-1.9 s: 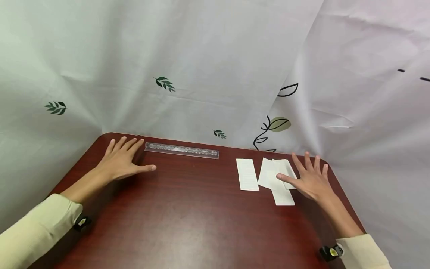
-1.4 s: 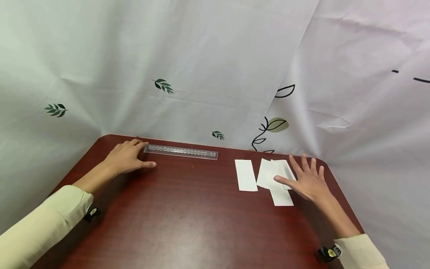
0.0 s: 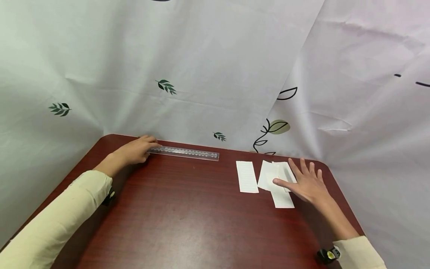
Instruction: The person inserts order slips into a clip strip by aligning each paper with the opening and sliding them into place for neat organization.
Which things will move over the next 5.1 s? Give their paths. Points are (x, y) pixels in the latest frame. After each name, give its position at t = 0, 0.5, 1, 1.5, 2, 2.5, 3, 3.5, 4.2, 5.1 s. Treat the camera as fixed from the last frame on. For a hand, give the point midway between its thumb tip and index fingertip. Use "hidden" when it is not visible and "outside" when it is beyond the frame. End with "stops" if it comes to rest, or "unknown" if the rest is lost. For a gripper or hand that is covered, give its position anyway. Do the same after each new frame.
clear plastic clip strip: (183, 152) (183, 152) (183, 152) (183, 152) (183, 152) (183, 152) (183, 152) (185, 153) (191, 154) (198, 155)
white paper order slip: (286, 176) (286, 176) (286, 176) (286, 176) (286, 176) (286, 176) (289, 177) (290, 177) (293, 175) (293, 168)
left hand: (150, 150) (150, 148) (152, 148) (152, 148) (152, 148) (152, 147) (152, 147) (154, 148) (160, 149) (168, 151)

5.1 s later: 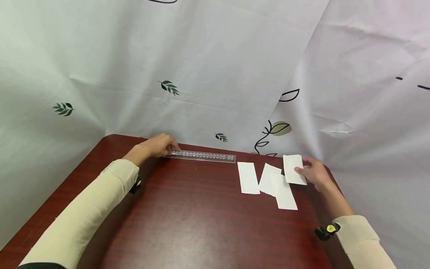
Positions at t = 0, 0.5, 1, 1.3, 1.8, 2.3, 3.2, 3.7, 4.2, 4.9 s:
white paper order slip: (294, 169) (281, 167) (275, 168) (270, 168) (260, 169) (251, 169) (246, 168) (242, 170) (238, 170) (232, 172)
right hand: (299, 166) (284, 162) (277, 162) (272, 162) (261, 162) (252, 162) (247, 161) (243, 162) (238, 163) (233, 163)

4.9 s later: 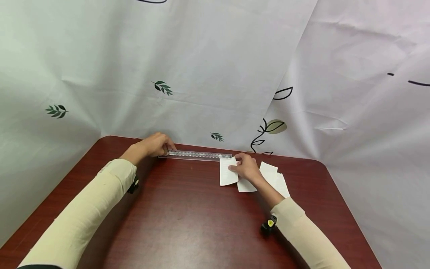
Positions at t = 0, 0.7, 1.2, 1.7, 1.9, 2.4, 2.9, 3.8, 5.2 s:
white paper order slip: (228, 171) (224, 170) (224, 168) (220, 167) (220, 168) (220, 170) (220, 170) (214, 170) (200, 170)
right hand: (229, 163) (226, 164) (225, 166) (221, 167) (221, 166) (215, 168) (212, 172) (205, 172) (191, 171)

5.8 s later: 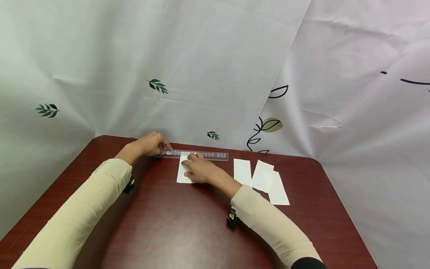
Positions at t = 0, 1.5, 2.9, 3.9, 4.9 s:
white paper order slip: (187, 167) (168, 167) (162, 166) stops
right hand: (178, 169) (158, 170) (151, 169) (183, 168) (208, 170)

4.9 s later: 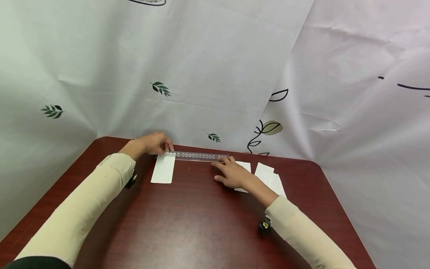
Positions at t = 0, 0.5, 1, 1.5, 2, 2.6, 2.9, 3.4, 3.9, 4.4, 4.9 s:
right hand: (209, 172) (222, 172) (234, 170) (242, 169) (241, 169) (241, 171) (240, 170) (237, 173) (233, 169) (236, 166) (241, 164)

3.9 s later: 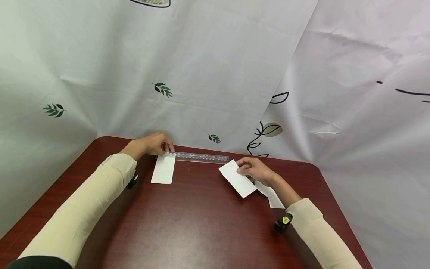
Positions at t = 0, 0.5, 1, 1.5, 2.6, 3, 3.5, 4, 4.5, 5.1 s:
white paper order slip: (237, 179) (238, 177) (239, 173) (236, 172) (228, 168) (226, 167) (223, 168) (222, 169) (219, 168) (216, 168)
right hand: (233, 170) (236, 167) (240, 165) (238, 165) (231, 165) (228, 165) (225, 164) (225, 166) (224, 168) (220, 168)

